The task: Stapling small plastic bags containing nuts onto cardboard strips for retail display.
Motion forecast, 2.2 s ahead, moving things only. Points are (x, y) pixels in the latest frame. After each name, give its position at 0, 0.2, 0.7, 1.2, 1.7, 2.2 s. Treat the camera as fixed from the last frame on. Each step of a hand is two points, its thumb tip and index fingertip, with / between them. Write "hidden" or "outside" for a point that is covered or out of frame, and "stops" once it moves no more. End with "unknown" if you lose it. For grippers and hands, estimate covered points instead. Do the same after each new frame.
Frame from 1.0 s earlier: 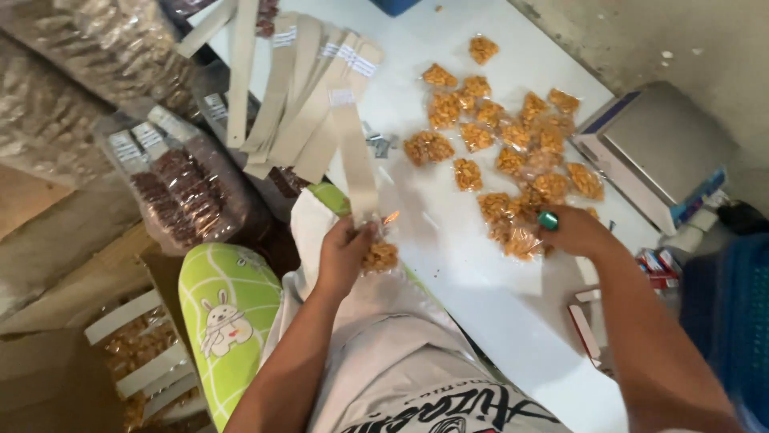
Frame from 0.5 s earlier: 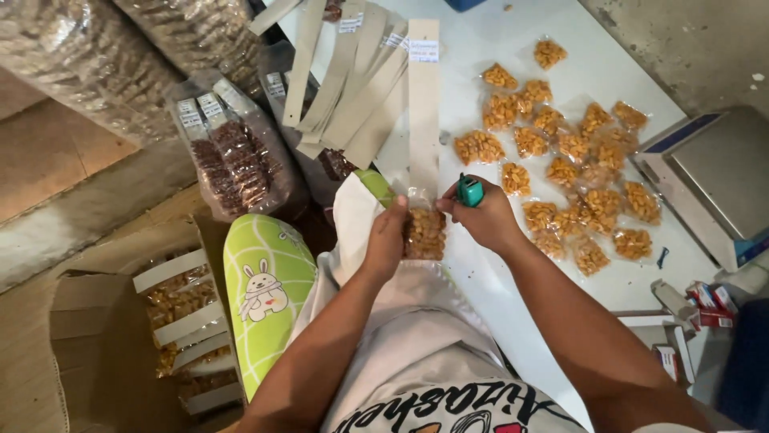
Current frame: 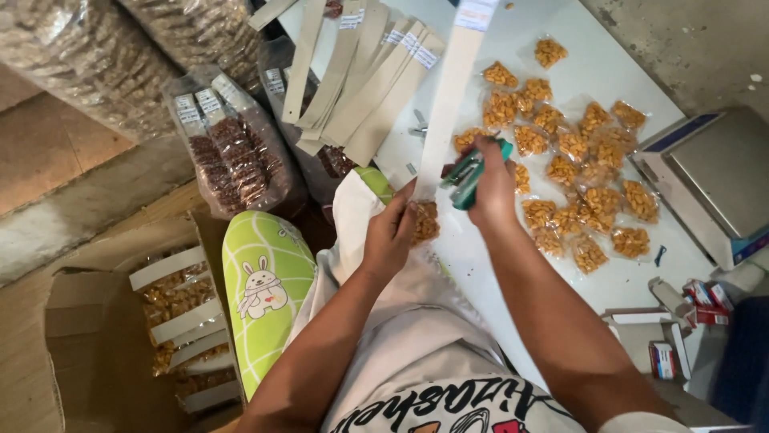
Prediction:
green stapler: (473, 172) (453, 175) (584, 176) (492, 204) (450, 181) (460, 166)
labelled cardboard strip with nut bag attached: (452, 96) (464, 88) (387, 145) (399, 127) (409, 114) (416, 104)
small bag of orange nuts: (422, 221) (429, 224) (397, 236) (405, 234) (407, 250) (407, 243)
small bag of orange nuts: hidden hidden hidden (442, 236) (417, 224) (417, 219)
left hand: (412, 207)/(416, 181) (421, 211)/(426, 180) (381, 212)/(386, 209) (403, 198)/(404, 192) (399, 195)/(403, 182) (400, 196)/(404, 178)
right hand: (470, 137)/(459, 157) (476, 133)/(457, 158) (551, 180)/(591, 175) (470, 210)/(470, 204) (424, 198)/(432, 193) (450, 141)/(443, 157)

